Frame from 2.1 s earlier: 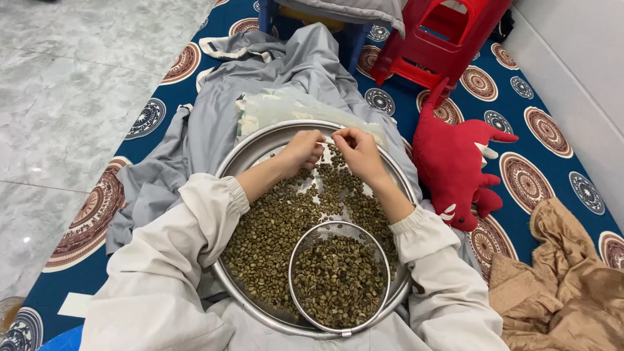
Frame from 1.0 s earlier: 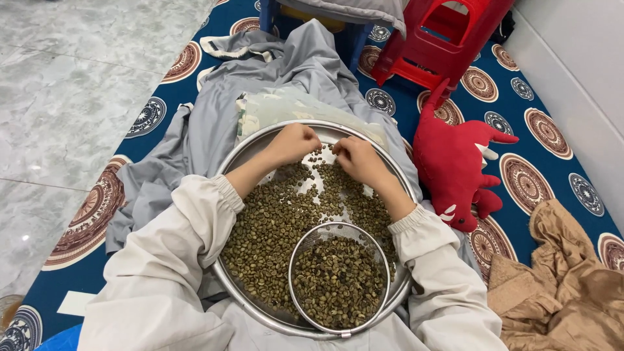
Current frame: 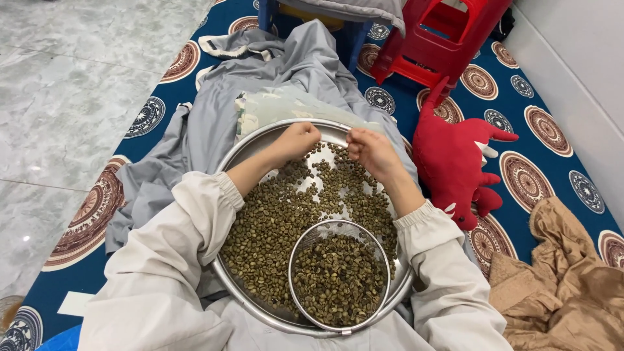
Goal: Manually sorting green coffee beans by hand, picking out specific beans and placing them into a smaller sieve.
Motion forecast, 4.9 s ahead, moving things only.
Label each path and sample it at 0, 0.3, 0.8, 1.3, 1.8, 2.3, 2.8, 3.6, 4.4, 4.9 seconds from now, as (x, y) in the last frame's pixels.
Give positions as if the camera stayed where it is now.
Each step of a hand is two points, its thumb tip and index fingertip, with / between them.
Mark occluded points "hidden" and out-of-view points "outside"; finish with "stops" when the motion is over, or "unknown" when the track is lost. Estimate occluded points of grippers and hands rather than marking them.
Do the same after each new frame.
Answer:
left hand: (318, 137)/(317, 139) (314, 143)/(316, 149) (315, 141)/(318, 152) (322, 162)/(323, 161) (317, 160)/(318, 156) (323, 141)/(322, 143) (318, 159)/(322, 160) (314, 145)/(323, 150) (319, 164)/(320, 164) (318, 163)/(318, 161)
right hand: (353, 131)/(349, 130) (341, 159)/(340, 154) (340, 162)/(340, 159) (359, 142)/(354, 140) (339, 168)/(337, 165) (333, 163)/(327, 159) (341, 146)/(337, 147) (339, 170)/(338, 167) (345, 169)/(342, 166) (334, 171)/(332, 167)

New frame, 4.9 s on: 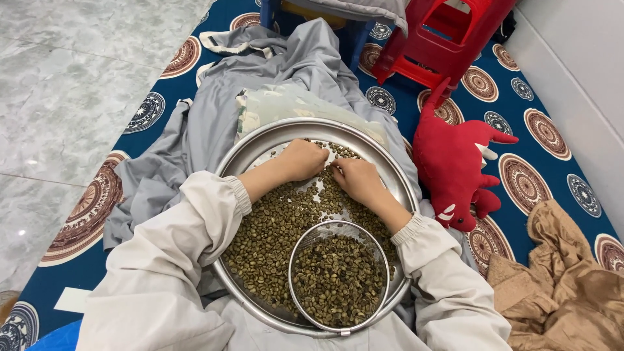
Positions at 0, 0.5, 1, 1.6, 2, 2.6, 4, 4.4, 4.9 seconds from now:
left hand: (319, 162)/(320, 159) (321, 162)/(320, 173) (313, 167)/(316, 166) (321, 168)/(329, 161) (322, 171)/(322, 169) (322, 171)/(322, 170) (319, 167)/(320, 165) (320, 166)/(320, 164) (331, 183)/(332, 183)
right hand: (335, 170)/(333, 166) (360, 153)/(353, 152) (343, 165)/(340, 162) (342, 186)/(337, 181) (337, 183)/(333, 178) (366, 155)/(362, 156) (333, 174)/(327, 169) (336, 172)/(333, 167) (358, 161)/(352, 161)

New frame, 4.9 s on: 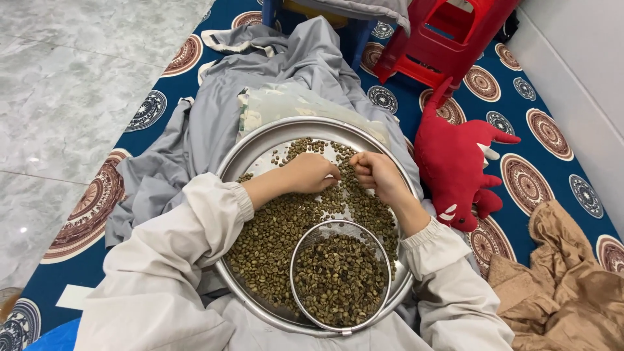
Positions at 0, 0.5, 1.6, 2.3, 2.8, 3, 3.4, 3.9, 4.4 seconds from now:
left hand: (333, 182)/(333, 182) (335, 189)/(336, 189) (334, 182)/(333, 182) (321, 137)/(319, 141) (324, 177)/(322, 186) (315, 192)/(319, 191) (310, 189)/(317, 187) (308, 188)/(310, 186) (305, 186)/(307, 184)
right hand: (360, 160)/(354, 160) (356, 192)/(357, 189) (357, 191)/(354, 185) (376, 173)/(372, 172) (337, 204)/(333, 199) (334, 202)/(331, 197) (331, 199)/(329, 194) (339, 195)/(333, 194) (327, 200)/(325, 197)

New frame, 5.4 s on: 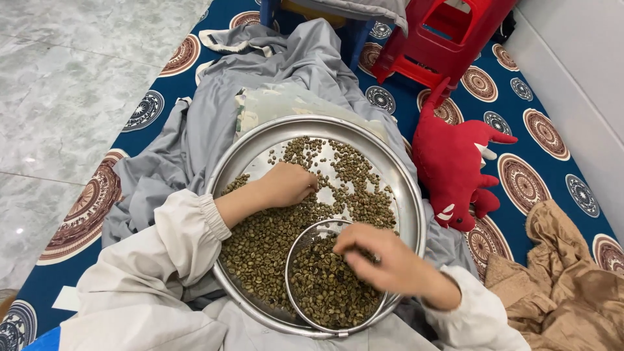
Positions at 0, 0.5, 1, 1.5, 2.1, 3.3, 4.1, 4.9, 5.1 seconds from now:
small round metal sieve: (336, 276) (336, 276) (336, 276) (336, 276) (336, 276) (313, 201) (256, 187) (251, 192) (258, 205)
pile of green coffee beans: (283, 220) (283, 220) (282, 213) (276, 214) (272, 240) (272, 240) (268, 263) (272, 266) (349, 234)
left hand: (309, 190)/(310, 190) (314, 193)/(306, 188) (331, 293)/(352, 299) (319, 321)/(340, 319) (305, 206)/(319, 208) (277, 173)/(291, 173) (212, 169)/(229, 154) (206, 174)/(224, 158) (214, 182)/(231, 167)
right hand: (352, 259)/(339, 254) (381, 213)/(371, 200) (345, 179)/(355, 150) (289, 161)/(300, 128) (385, 148)/(368, 141) (372, 164)/(353, 180) (297, 237)/(280, 235) (299, 244)/(296, 243) (311, 179)/(308, 176)

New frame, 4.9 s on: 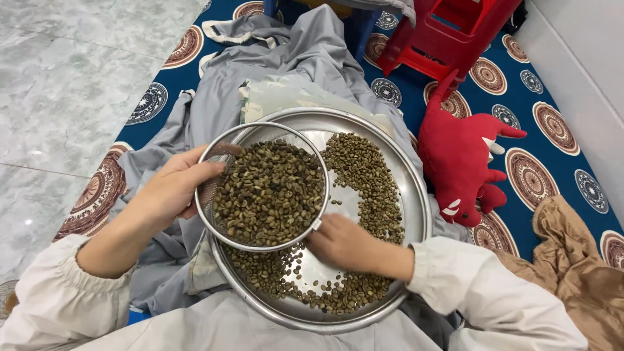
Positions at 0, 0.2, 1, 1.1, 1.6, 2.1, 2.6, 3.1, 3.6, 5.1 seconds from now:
small round metal sieve: (262, 186) (269, 199) (280, 222) (284, 228) (285, 238) (297, 246) (304, 267) (230, 178) (198, 159) (328, 272)
pile of green coffee beans: (283, 261) (361, 229) (353, 183) (351, 178) (328, 166) (316, 171) (297, 195) stops
left hand: (217, 167)/(235, 151) (224, 175)/(242, 161) (242, 196)/(260, 190) (246, 199)/(263, 184) (248, 208)/(266, 194) (262, 214)/(279, 202) (271, 233)/(289, 229) (177, 157)/(201, 140) (140, 145)/(161, 137) (322, 125)/(322, 123)
right hand: (308, 239)/(306, 238) (321, 173)/(318, 170) (342, 276)/(345, 265) (347, 253)/(353, 245) (344, 209)/(342, 209) (378, 231)/(373, 232) (377, 247)/(366, 254) (330, 196)/(320, 201) (308, 288)/(297, 303) (335, 160)/(334, 156)

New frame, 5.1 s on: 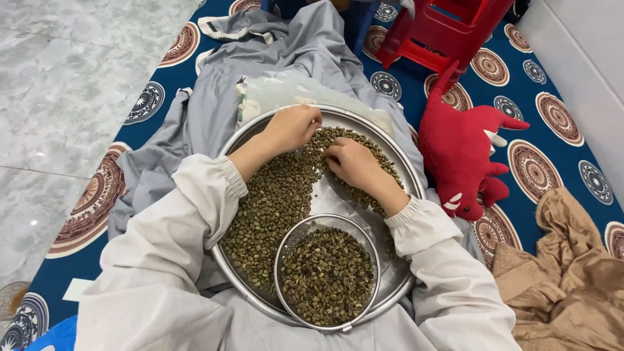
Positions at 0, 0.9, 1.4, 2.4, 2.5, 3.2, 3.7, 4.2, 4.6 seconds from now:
left hand: (316, 125)/(316, 123) (316, 134)/(314, 132) (309, 127)/(314, 125) (327, 165)/(329, 164) (327, 164)/(327, 162) (313, 123)/(315, 126) (312, 138)/(319, 142) (306, 146)/(309, 143) (314, 151)/(316, 147)
right hand: (329, 160)/(328, 156) (351, 140)/(344, 137) (331, 135)/(325, 132) (344, 168)/(340, 163) (342, 167)/(337, 161) (364, 137)/(359, 138) (335, 158)/(326, 151) (339, 148)/(334, 143) (335, 149)/(330, 145)

